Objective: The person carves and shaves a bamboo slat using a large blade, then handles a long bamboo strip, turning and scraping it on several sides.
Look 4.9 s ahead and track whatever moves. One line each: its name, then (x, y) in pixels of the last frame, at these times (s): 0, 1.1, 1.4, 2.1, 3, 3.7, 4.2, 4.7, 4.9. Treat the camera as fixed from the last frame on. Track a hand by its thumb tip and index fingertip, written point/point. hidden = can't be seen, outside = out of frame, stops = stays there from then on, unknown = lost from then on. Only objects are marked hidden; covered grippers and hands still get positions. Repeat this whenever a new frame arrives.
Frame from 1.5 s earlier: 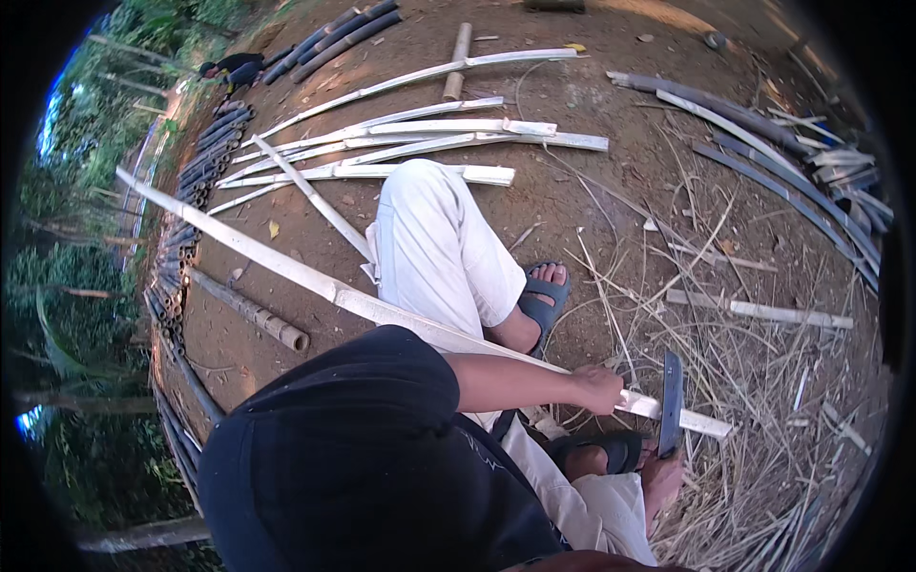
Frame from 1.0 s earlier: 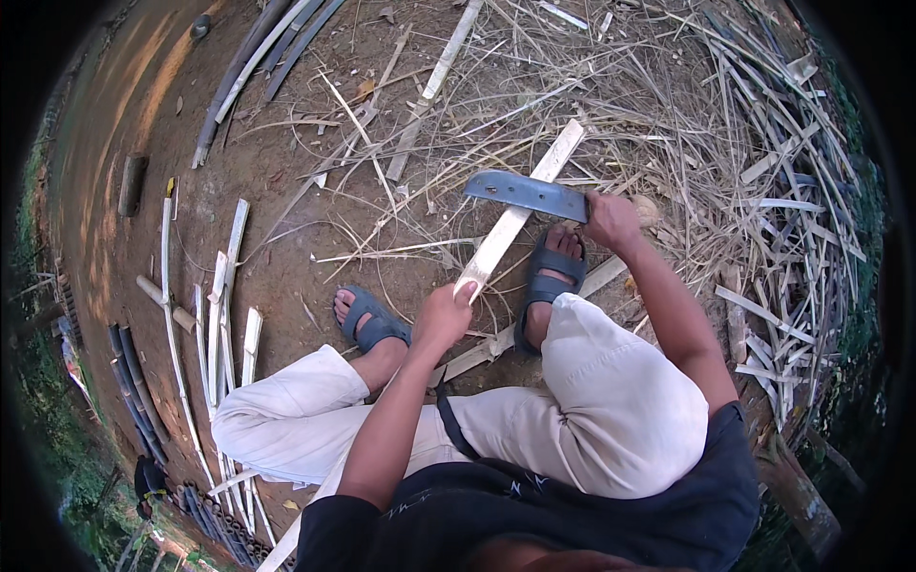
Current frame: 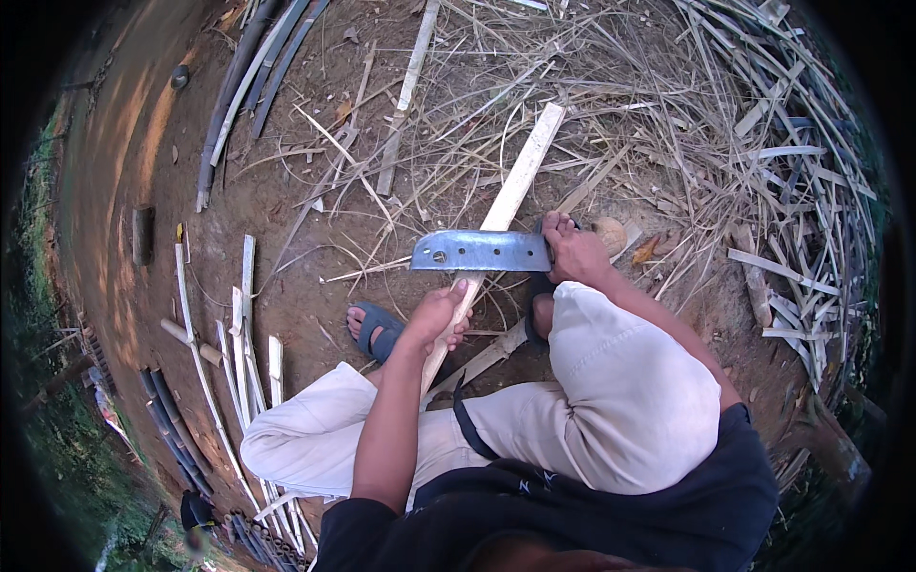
long bamboo slat with a dark outer side and pale inner side: (469, 283) (478, 269) (478, 267) (475, 255) (476, 254) (491, 280) (492, 274) (339, 265) (295, 223)
large steel machete with a wooden handle: (512, 252) (593, 142) (552, 193) (610, 140) (618, 154) stops
left hand: (466, 279)/(467, 311) (473, 270)/(475, 303) (470, 271)/(473, 304) (468, 261)/(472, 292) (462, 257)/(470, 292) (472, 316)/(455, 342) (454, 273)/(458, 337) (315, 282)/(317, 350) (288, 250)/(260, 291)
right hand: (555, 255)/(560, 240) (618, 172)/(625, 176) (594, 202)/(598, 200) (599, 150)/(626, 134) (594, 96)/(590, 105) (615, 11)/(629, 8) (616, 41)/(633, 19) (553, 22)/outside (526, 80)/(571, 48)

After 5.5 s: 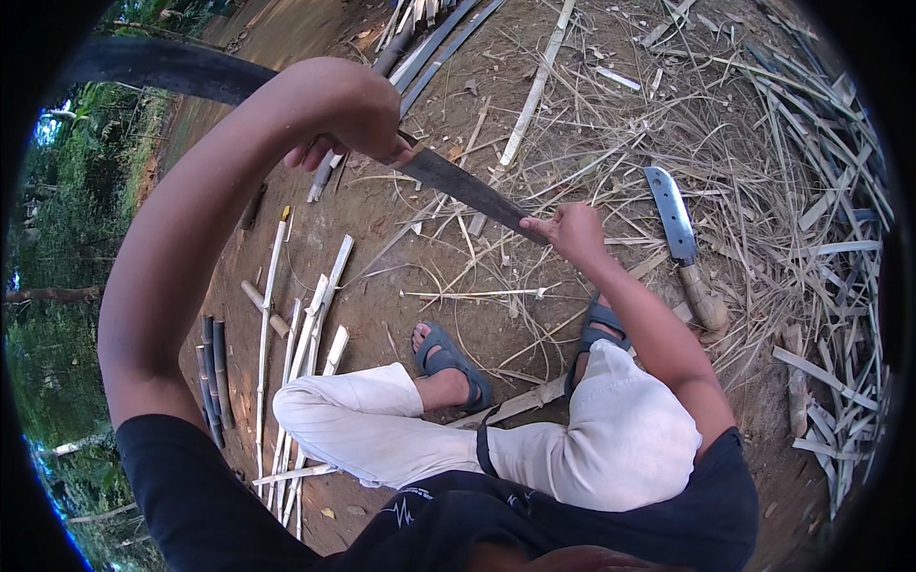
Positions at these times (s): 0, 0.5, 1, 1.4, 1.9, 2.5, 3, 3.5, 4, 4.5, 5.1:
long bamboo slat with a dark outer side and pale inner side: (412, 157) (521, 150) (623, 156) (617, 186) (609, 248) (588, 182) (593, 186) (578, 185) (583, 161) (588, 128) (576, 129)
left hand: (403, 146)/(329, 148) (574, 87)/(574, 71) (522, 289)/(514, 304) (531, 302)/(527, 312) (549, 332)/(547, 344) (542, 294)/(548, 308) (550, 290)/(554, 305) (537, 279)/(543, 295) (536, 260)/(549, 294) (540, 255)/(539, 291) (531, 254)/(533, 282)
right hand: (526, 231)/(559, 231) (496, 264)/(488, 253) (557, 236)/(556, 234) (589, 218)/(590, 223) (627, 188)/(625, 188) (630, 223)/(627, 234) (584, 256)/(586, 250) (584, 255)/(582, 249) (581, 255)/(580, 251) (593, 239)/(590, 250) (608, 211)/(601, 222)

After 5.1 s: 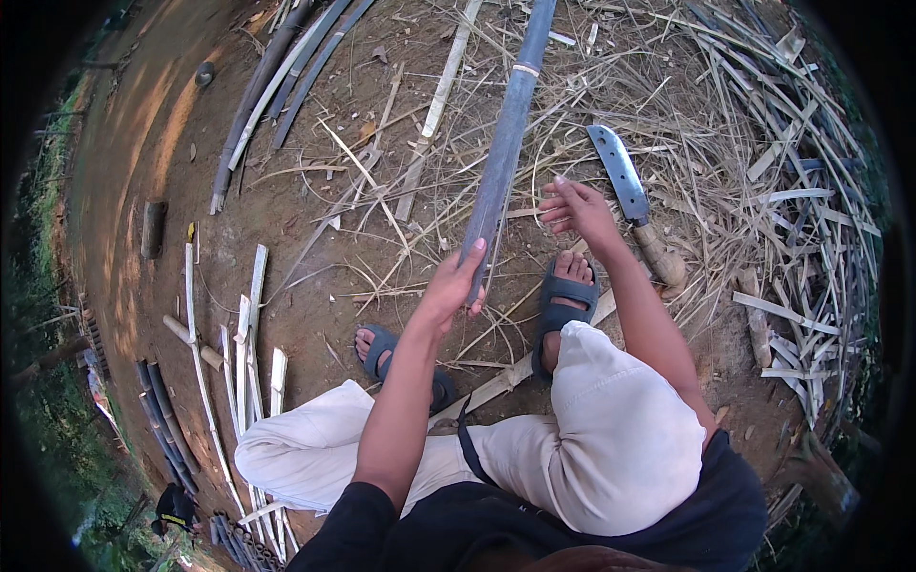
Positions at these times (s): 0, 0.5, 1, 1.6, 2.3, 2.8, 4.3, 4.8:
long bamboo slat with a dark outer side and pale inner side: (520, 93) (513, 102) (422, 82) (210, 233) (288, 219) (349, 175) (415, 163) (421, 183)
large steel machete with a wooden handle: (630, 194) (632, 198) (606, 281) (531, 372) (415, 325) (440, 183) (404, 234) (465, 131)
left hand: (481, 240)/(485, 270) (454, 231)/(474, 266) (401, 267)/(408, 313) (282, 320)/(294, 372) (331, 334)/(338, 390) (346, 338)/(386, 384) (385, 367)/(383, 385) (394, 381)/(396, 408)
right hand: (557, 180)/(547, 191) (637, 240)/(655, 225) (682, 324)/(712, 298) (676, 396)/(717, 379) (567, 323)/(577, 279) (529, 200)/(557, 167) (490, 238)/(504, 210) (557, 146)/(561, 142)

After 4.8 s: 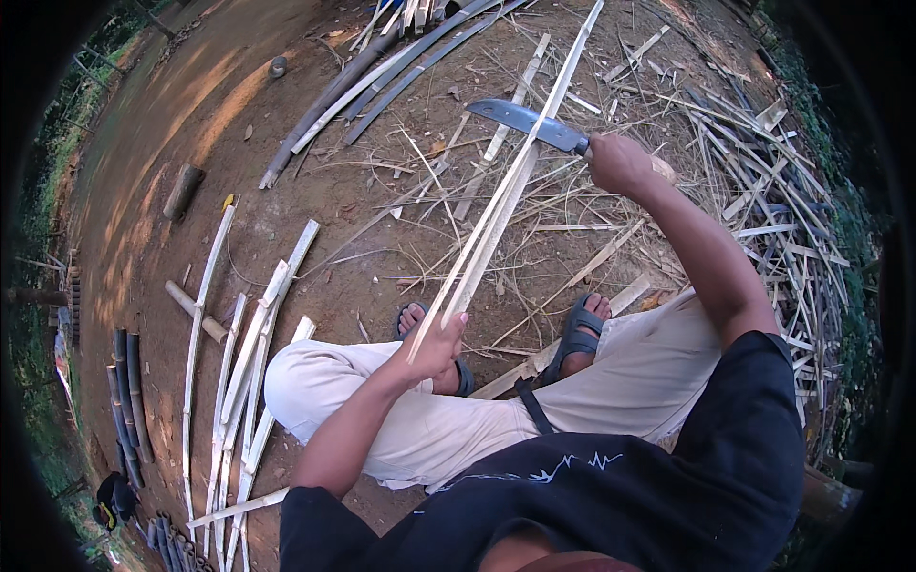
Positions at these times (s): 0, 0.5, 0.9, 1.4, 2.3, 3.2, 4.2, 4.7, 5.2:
long bamboo slat with a dark outer side and pale inner side: (527, 157) (520, 150) (513, 179) (491, 204) (484, 215) (489, 238) (494, 223) (491, 267) (451, 252)
large steel machete with a wooden handle: (555, 134) (518, 179) (542, 142) (574, 103) (553, 154) (544, 167) (602, 129) (648, 127) (651, 191)
left hand: (466, 315)/(459, 345) (437, 345)/(428, 368) (411, 383)/(409, 405) (368, 485)/(364, 504) (471, 338)/(419, 310) (455, 349)/(444, 376) (420, 450)/(415, 474) (386, 497)/(372, 489) (351, 488)/(333, 480)
right hand: (601, 159)/(603, 159) (578, 173)/(577, 170) (571, 172)/(573, 172) (601, 133)/(600, 135) (588, 183)/(583, 177) (578, 193)/(574, 183) (622, 166)/(619, 161) (656, 151)/(657, 149) (657, 217)/(661, 218)

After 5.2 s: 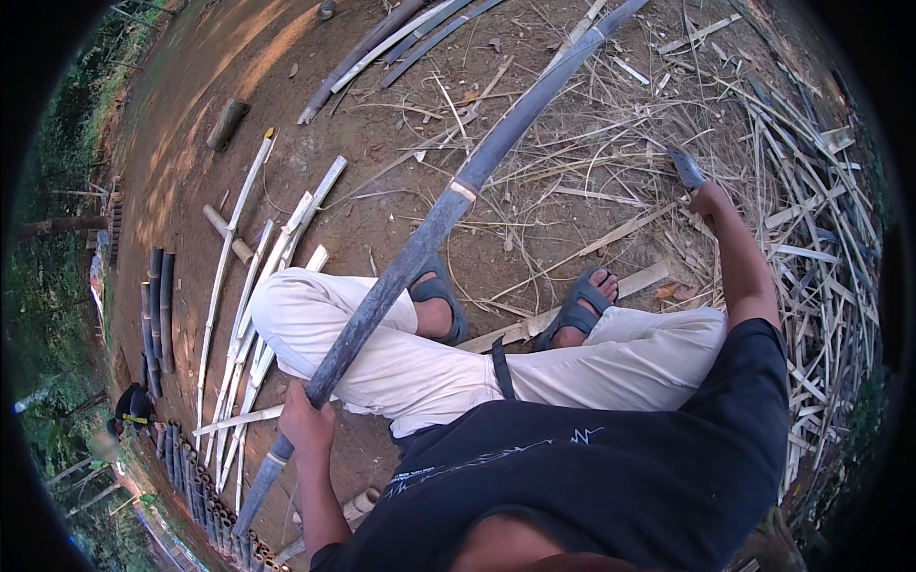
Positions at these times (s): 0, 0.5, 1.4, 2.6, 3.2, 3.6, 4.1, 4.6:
long bamboo slat with a dark outer side and pale inner side: (458, 197) (440, 210) (372, 124) (515, 157) (509, 163) (530, 190) (596, 181) (669, 153)
large steel machete with a wooden handle: (691, 174) (674, 181) (674, 181) (674, 181) (674, 181) (674, 181) (676, 190) (666, 242)
left hand: (322, 405)/(305, 394) (304, 406)/(287, 403) (183, 385)/(171, 374) (319, 283)/(290, 298) (300, 280)/(288, 330) (328, 306)/(317, 346) (432, 306)/(383, 251) (554, 226)/(547, 216)
right hand: (696, 204)/(701, 206) (487, 209)/(471, 194) (645, 178)/(648, 171) (881, 279)/(880, 279) unknown

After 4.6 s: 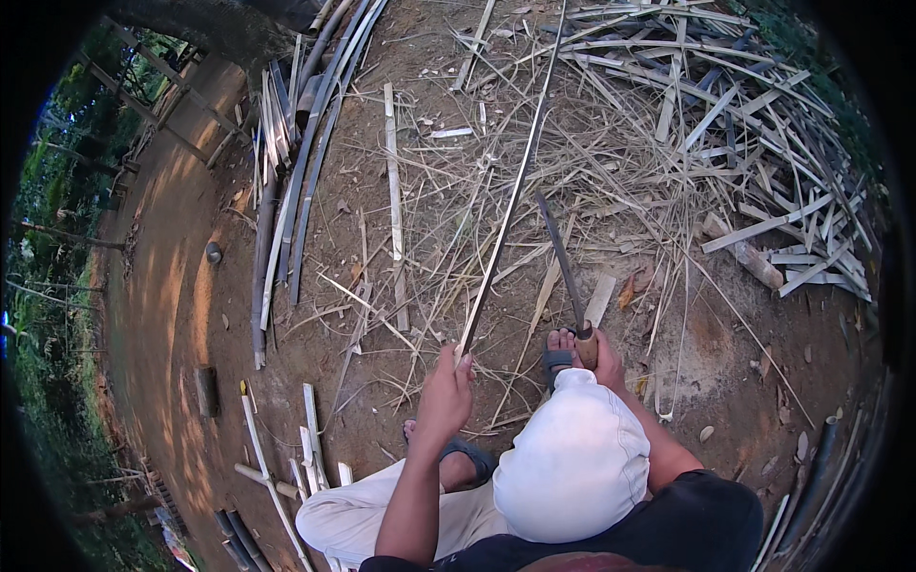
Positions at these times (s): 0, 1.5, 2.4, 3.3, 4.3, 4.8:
long bamboo slat with a dark outer side and pale inner side: (511, 207) (481, 251) (407, 291) (491, 456) (366, 461) (365, 406)
large steel machete with a wooden handle: (570, 286) (568, 127) (608, 326) hidden (707, 228) (370, 451)
left hand: (468, 365)/(461, 356) (437, 470)/(422, 476) (422, 297)/(398, 312) outside (370, 481)/(408, 518) (368, 445)/(410, 458)
right hand: (571, 352)/(587, 328) (610, 125)/(614, 127) (653, 374)/(658, 377) (628, 378)/(636, 380) (686, 177)/(697, 197) (496, 374)/(501, 339)

